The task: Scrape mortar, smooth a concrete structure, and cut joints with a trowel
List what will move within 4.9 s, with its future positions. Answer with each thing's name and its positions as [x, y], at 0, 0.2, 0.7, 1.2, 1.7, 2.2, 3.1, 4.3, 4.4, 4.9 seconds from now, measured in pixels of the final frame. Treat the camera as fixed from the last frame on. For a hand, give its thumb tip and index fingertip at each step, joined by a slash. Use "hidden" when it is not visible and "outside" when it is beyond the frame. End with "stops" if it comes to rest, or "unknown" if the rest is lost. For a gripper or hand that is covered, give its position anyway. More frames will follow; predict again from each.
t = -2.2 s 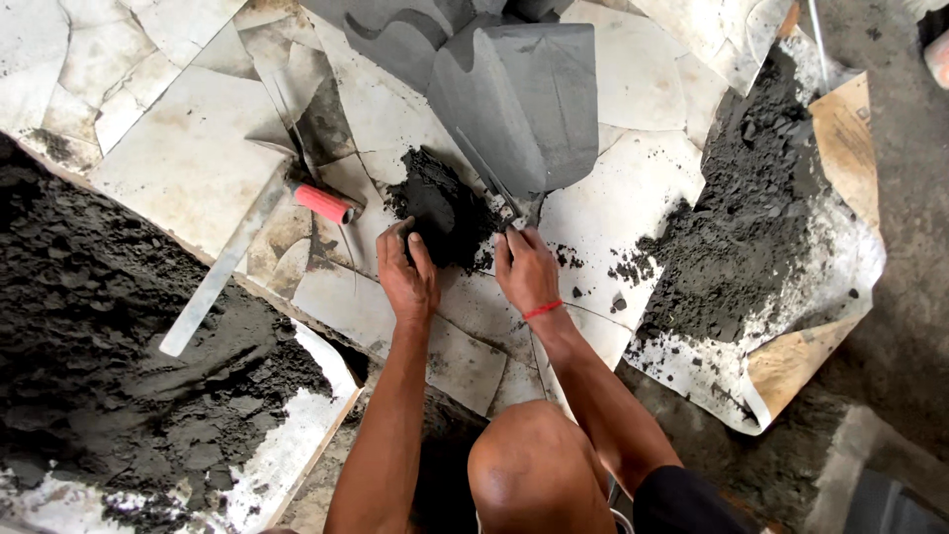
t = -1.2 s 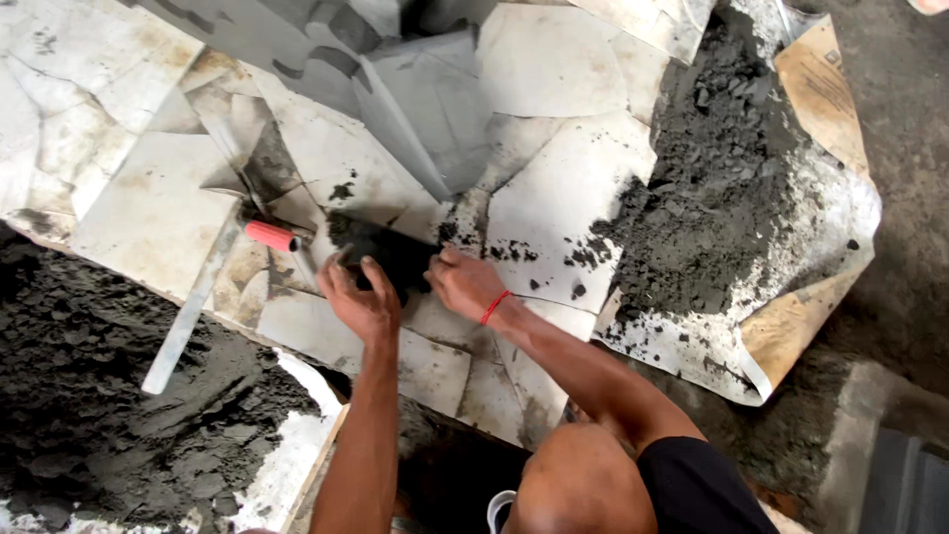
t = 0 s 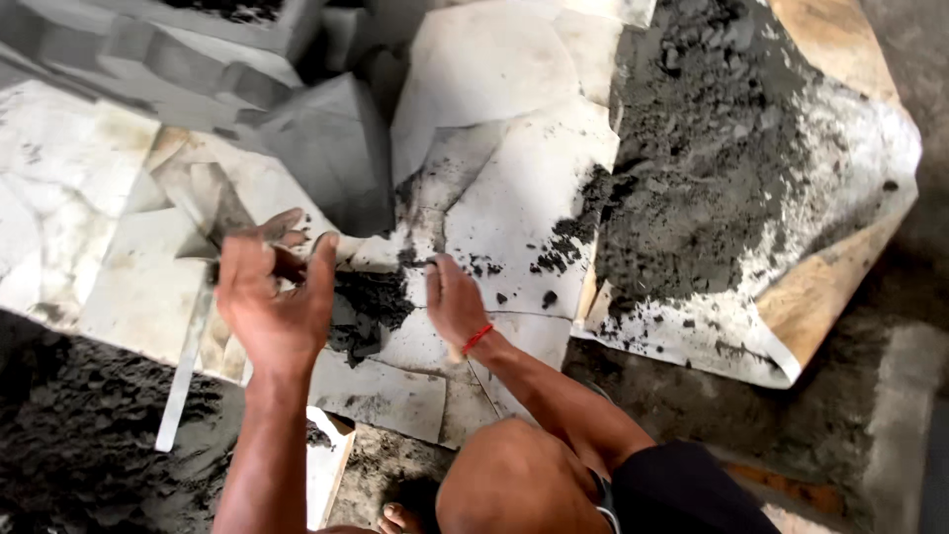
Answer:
wooden-handled steel trowel: [421, 263] [401, 262] [401, 246] [397, 234] [404, 249] [450, 243] [542, 297] [351, 249] [348, 232] [348, 276]
bunch of tools (metal try square and red-handled trowels): [208, 267] [208, 267] [208, 267] [208, 267] [208, 267] [208, 267] [216, 294] [161, 275] stops
left hand: [321, 240]/[296, 236] [341, 223]/[309, 208] [349, 218]/[321, 206] [345, 216]/[318, 201] [344, 220]/[316, 196] [263, 249]/[240, 244] [248, 287]/[195, 284] [287, 327]/[254, 308] [285, 320]/[251, 301] [296, 299]/[249, 283]
right hand: [429, 269]/[426, 272] [418, 275]/[413, 279] [414, 256]/[411, 263] [408, 238]/[403, 252] [417, 254]/[420, 266] [451, 237]/[453, 250] [550, 304]/[567, 310] [361, 284]/[369, 255] [354, 271]/[361, 243] [375, 298]/[363, 277]

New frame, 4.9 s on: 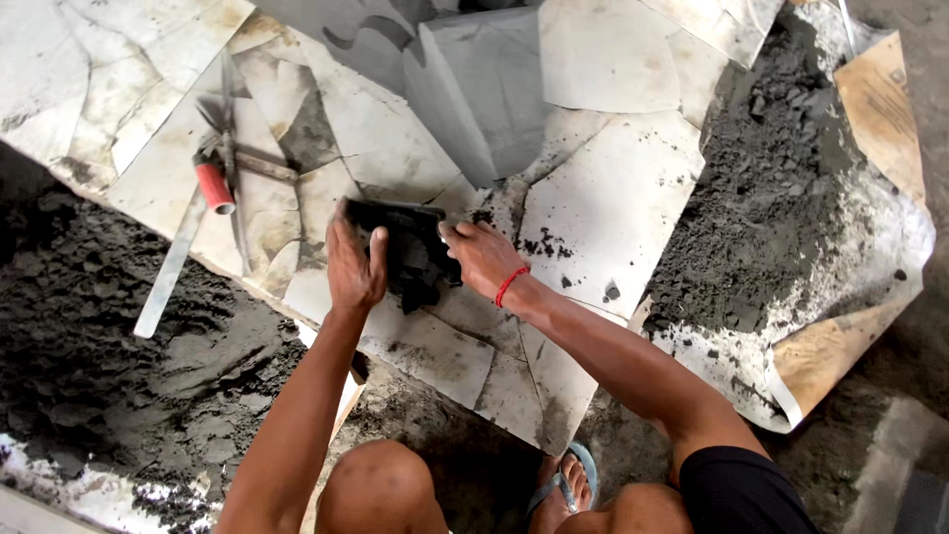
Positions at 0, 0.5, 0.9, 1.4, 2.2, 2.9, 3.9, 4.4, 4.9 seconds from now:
wooden-handled steel trowel: [430, 223] [524, 232] [541, 184] [572, 305] [529, 333] [747, 279] [568, 278] [694, 224] [854, 208]
lump of dark mortar: [411, 258] [433, 263] [430, 260] [468, 268] [504, 282] [719, 224] hidden hidden hidden
left hand: [379, 229]/[339, 199] [425, 252]/[393, 205] [438, 267]/[403, 212] [485, 243]/[461, 205] [535, 244]/[519, 216] [739, 238]/[736, 195] [484, 348]/[483, 333] [456, 335]/[450, 309] [366, 284]/[342, 264]
right hand: [451, 252]/[444, 227] [546, 256]/[533, 237] [562, 209]/[546, 192] [612, 329]/[583, 315] [538, 345]/[525, 337] [753, 279]/[738, 276] [584, 291]/[572, 287] [706, 234]/[691, 241] [855, 217]/[832, 230]

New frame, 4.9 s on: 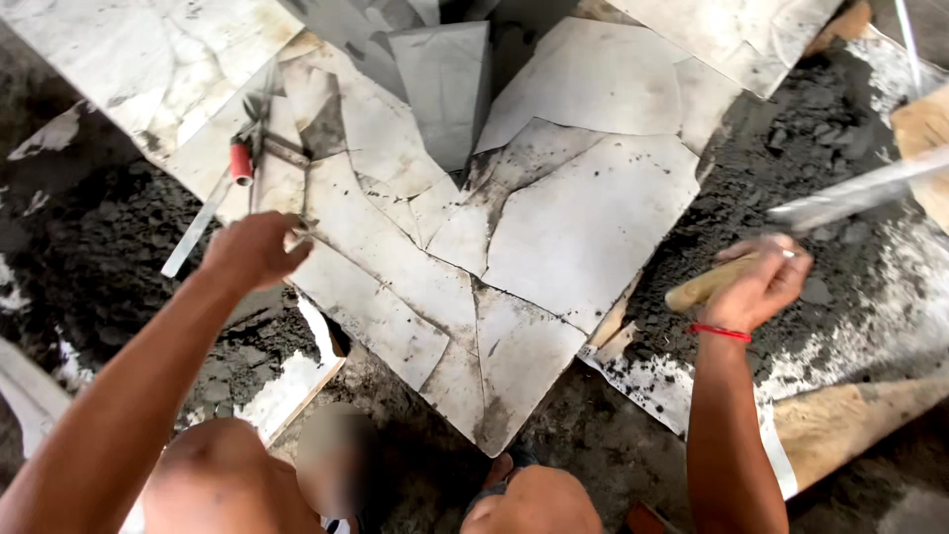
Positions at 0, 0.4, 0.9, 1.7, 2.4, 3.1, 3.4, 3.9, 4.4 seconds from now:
wooden-handled steel trowel: [786, 230] [727, 229] [693, 244] [679, 222] [614, 212] [319, 194] [330, 185] [308, 166] [243, 96]
bunch of tools (metal try square and red-handled trowels): [246, 153] [246, 153] [257, 149] [340, 247] [416, 286] stops
left hand: [314, 246]/[302, 230] [254, 209]/[214, 195] [292, 143]/[231, 131] [321, 225]/[290, 222] [340, 265]/[335, 269] [201, 159]/[180, 156] [218, 174]/[219, 171] [153, 129]/[177, 95] [185, 33]/[203, 33]
right hand: [784, 239]/[766, 253] [686, 232]/[693, 229] [657, 248]/[680, 244] [646, 232]/[658, 232] [577, 220]/[588, 219] [303, 192]/[305, 162] [305, 193]/[312, 173] [296, 181]/[316, 189] [226, 133]/[247, 129]

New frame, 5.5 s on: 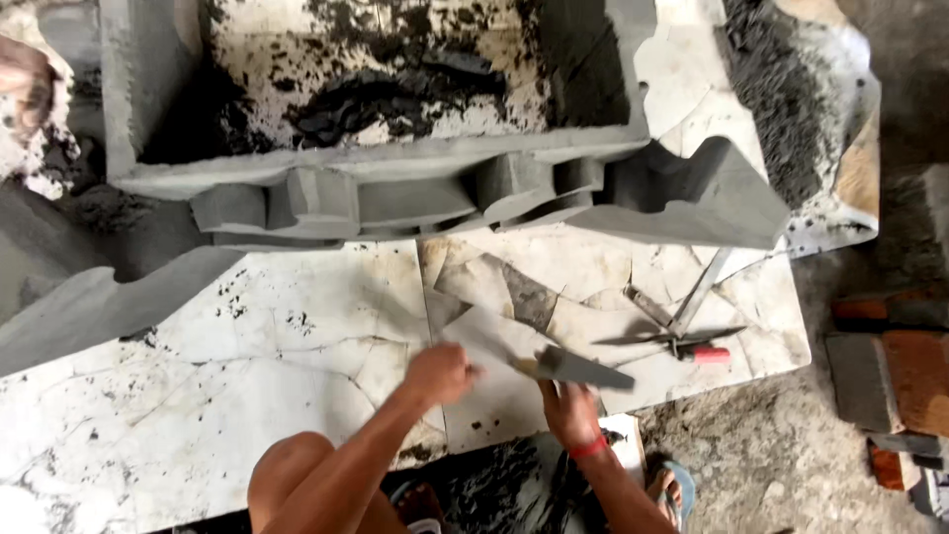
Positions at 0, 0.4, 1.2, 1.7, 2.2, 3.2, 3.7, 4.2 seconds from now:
wooden-handled steel trowel: [564, 368] [458, 258] [428, 223] [426, 221] [425, 222] [426, 229] stops
left hand: [486, 369]/[456, 384] [447, 265]/[458, 272] [422, 241]/[431, 241] [426, 243]/[433, 242] [424, 242]/[431, 242] [426, 243]/[432, 249] stops
right hand: [538, 376]/[533, 358] [475, 282]/[472, 270] [456, 237]/[458, 248] [455, 236]/[456, 246] [453, 234]/[453, 245] [450, 239]/[451, 250] [445, 240]/[450, 252] [444, 242]/[453, 262]

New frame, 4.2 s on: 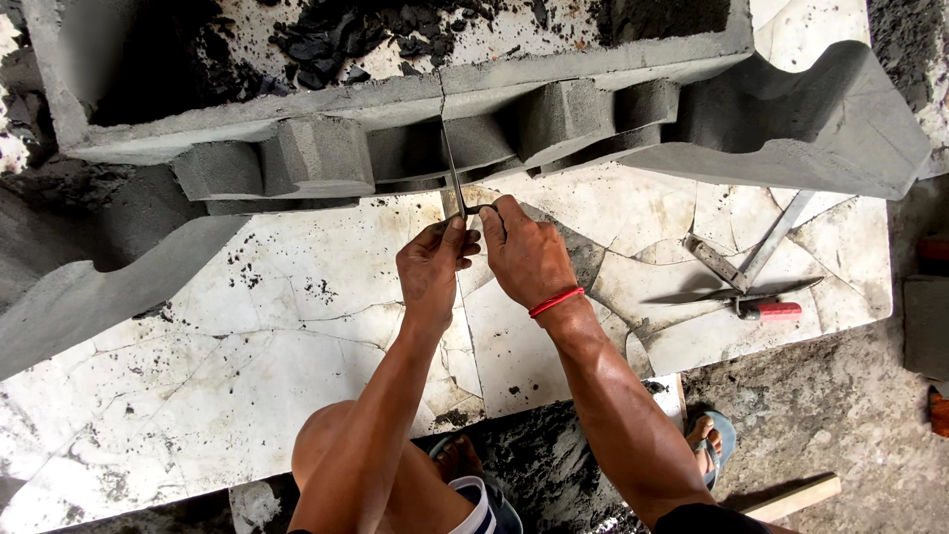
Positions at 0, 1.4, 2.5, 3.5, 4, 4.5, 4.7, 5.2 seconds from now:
wooden-handled steel trowel: [460, 200] [456, 202] [457, 211] [452, 201] [455, 218] stops
left hand: [463, 216]/[469, 224] [458, 218]/[463, 222] [471, 224]/[456, 220] [462, 213]/[452, 214] [464, 228]/[456, 228] stops
right hand: [485, 209]/[495, 229] [479, 213]/[487, 224] [481, 228]/[488, 243] [474, 214]/[481, 225] [478, 234]/[485, 248] stops

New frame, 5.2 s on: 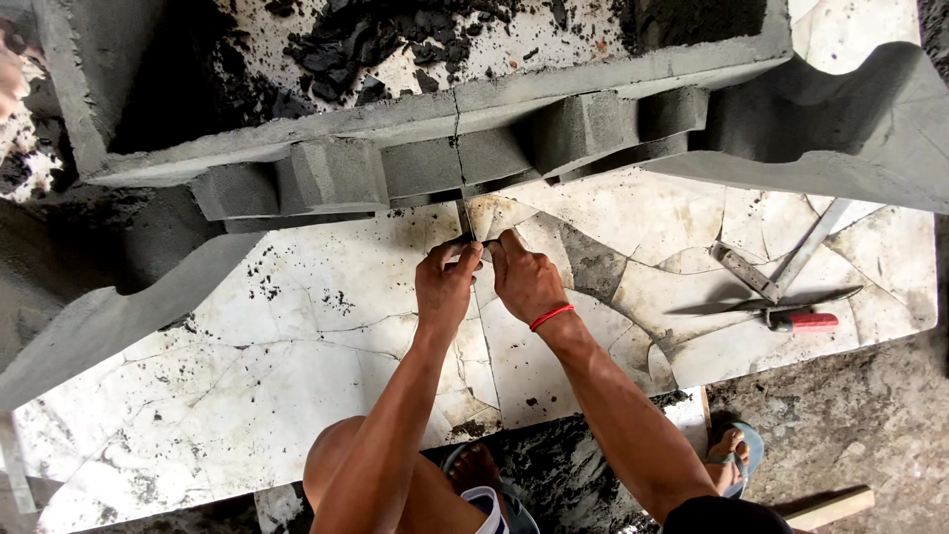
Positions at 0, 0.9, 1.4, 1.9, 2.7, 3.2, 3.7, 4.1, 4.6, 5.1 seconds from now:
wooden-handled steel trowel: [470, 230] [466, 221] [467, 223] [466, 227] [466, 229] [468, 234] [474, 261] [595, 378] [864, 335] [885, 291]
left hand: [481, 242]/[471, 241] [476, 229]/[466, 229] [474, 230]/[469, 232] [476, 238]/[466, 234] [474, 237]/[469, 237] [474, 247]/[471, 251] [476, 267]/[456, 251] [507, 297]/[504, 280] [619, 372]/[602, 357] [691, 420]/[690, 408]
right hand: [495, 247]/[502, 258] [488, 235]/[495, 241] [485, 235]/[493, 239] [487, 243]/[494, 248] [483, 244]/[491, 251] [487, 248]/[493, 250] [500, 310]/[503, 311] [607, 399]/[608, 407] [846, 348]/[848, 354] [795, 309]/[786, 289]

